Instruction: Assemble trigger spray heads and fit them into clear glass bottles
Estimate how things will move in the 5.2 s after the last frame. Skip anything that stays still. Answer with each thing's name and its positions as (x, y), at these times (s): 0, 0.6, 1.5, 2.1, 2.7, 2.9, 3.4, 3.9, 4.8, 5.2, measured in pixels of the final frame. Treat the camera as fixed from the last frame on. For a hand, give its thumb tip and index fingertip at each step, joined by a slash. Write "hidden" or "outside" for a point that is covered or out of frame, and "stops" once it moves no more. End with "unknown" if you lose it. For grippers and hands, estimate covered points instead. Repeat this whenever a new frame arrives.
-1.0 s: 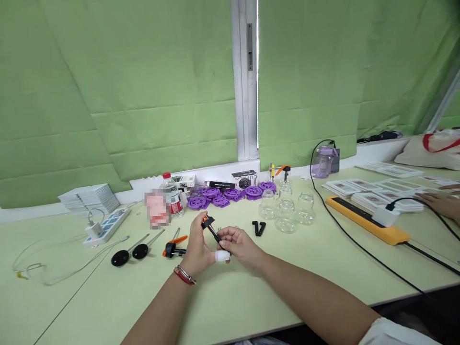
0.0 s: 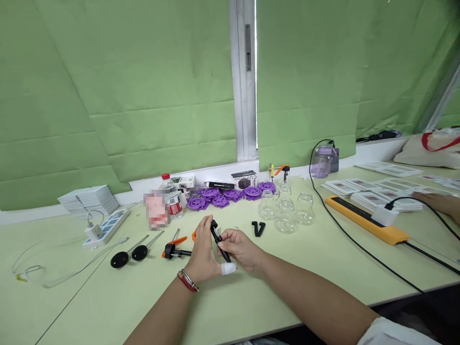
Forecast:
black spray head with orange trigger: (215, 230) (213, 233) (214, 252) (213, 253) (214, 253) (214, 253) (216, 255) (219, 259) stops
small metal pin: hidden hidden (238, 228) (237, 228) (236, 228) (237, 228) (227, 231) hidden hidden hidden
left hand: (230, 264)/(213, 216) (230, 258)/(212, 220) (212, 231)/(218, 240) (211, 231)/(218, 238) (211, 232)/(217, 239) (212, 232)/(218, 239) (214, 234)/(221, 238) (220, 239)/(227, 245) stops
right hand: (218, 244)/(221, 242) (223, 242)/(220, 239) (241, 228)/(241, 232) (240, 227)/(241, 230) (243, 230)/(242, 231) (242, 230)/(242, 232) (229, 233)/(228, 231) (221, 248)/(219, 248) (220, 252)/(220, 250) (222, 254)/(221, 249)

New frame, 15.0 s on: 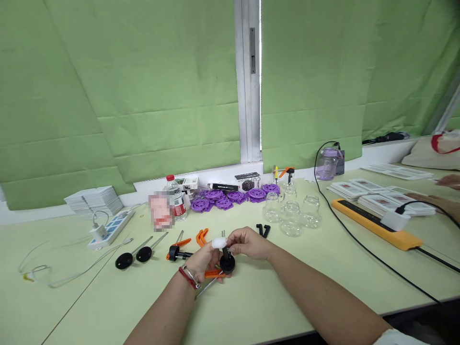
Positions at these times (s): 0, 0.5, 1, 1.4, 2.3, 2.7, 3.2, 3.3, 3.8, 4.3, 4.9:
left hand: (227, 240)/(234, 249) (226, 238)/(234, 248) (223, 234)/(233, 245) (218, 230)/(230, 243) (222, 233)/(232, 245) (218, 228)/(231, 246) (217, 231)/(226, 246) (216, 231)/(226, 246) (217, 232)/(227, 245) (223, 236)/(231, 245) (225, 236)/(233, 244)
right hand: (229, 252)/(227, 248) (228, 254)/(226, 250) (228, 250)/(226, 252) (226, 249)/(224, 258) (228, 240)/(231, 237) (231, 235)/(234, 233) (242, 218)/(237, 217) (235, 219)/(230, 217) (226, 222)/(224, 223) (227, 236)/(226, 235) (225, 250)/(225, 248)

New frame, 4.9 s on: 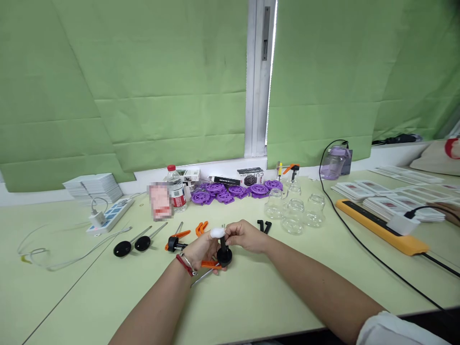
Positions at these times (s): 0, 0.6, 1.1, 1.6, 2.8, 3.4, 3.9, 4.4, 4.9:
black spray head with orange trigger: (224, 256) (224, 256) (224, 257) (224, 258) (224, 257) (224, 257) (222, 257) (221, 234) (213, 235)
left hand: (226, 230)/(233, 239) (227, 231)/(234, 239) (226, 231)/(234, 242) (226, 231)/(234, 241) (225, 228)/(233, 241) (224, 226)/(233, 242) (222, 226)/(234, 241) (237, 257)/(227, 221) (220, 232)/(220, 225)
right hand: (225, 245)/(225, 243) (224, 247)/(225, 243) (226, 251)/(226, 242) (227, 254)/(226, 242) (226, 252)/(229, 243) (226, 251)/(225, 245) (224, 251)/(225, 245) (227, 239)/(229, 257) (227, 254)/(235, 260)

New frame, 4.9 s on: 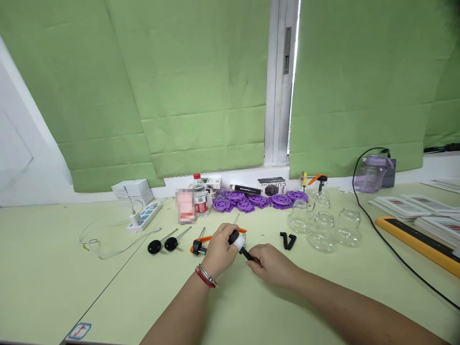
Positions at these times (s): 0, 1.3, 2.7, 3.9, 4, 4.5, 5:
black spray head with orange trigger: (236, 241) (190, 244) stops
black pump cap with tube: (171, 243) hidden (245, 235) (253, 242) (254, 243) (254, 251) (236, 232)
orange trigger lever: (227, 234) (227, 234) (276, 225) (264, 240) (264, 241) (261, 246) (244, 227)
left hand: (243, 238)/(243, 232) (174, 238)/(172, 235) (248, 240)/(245, 233) (260, 250)/(257, 235) (260, 250)/(257, 234) (249, 235)/(258, 233) (231, 223)/(236, 219)
right hand: (250, 262)/(258, 269) (238, 248)/(236, 251) (278, 235)/(276, 230) (268, 245)/(266, 248) (267, 245)/(266, 249) (265, 247)/(265, 251) (276, 241)/(269, 239)

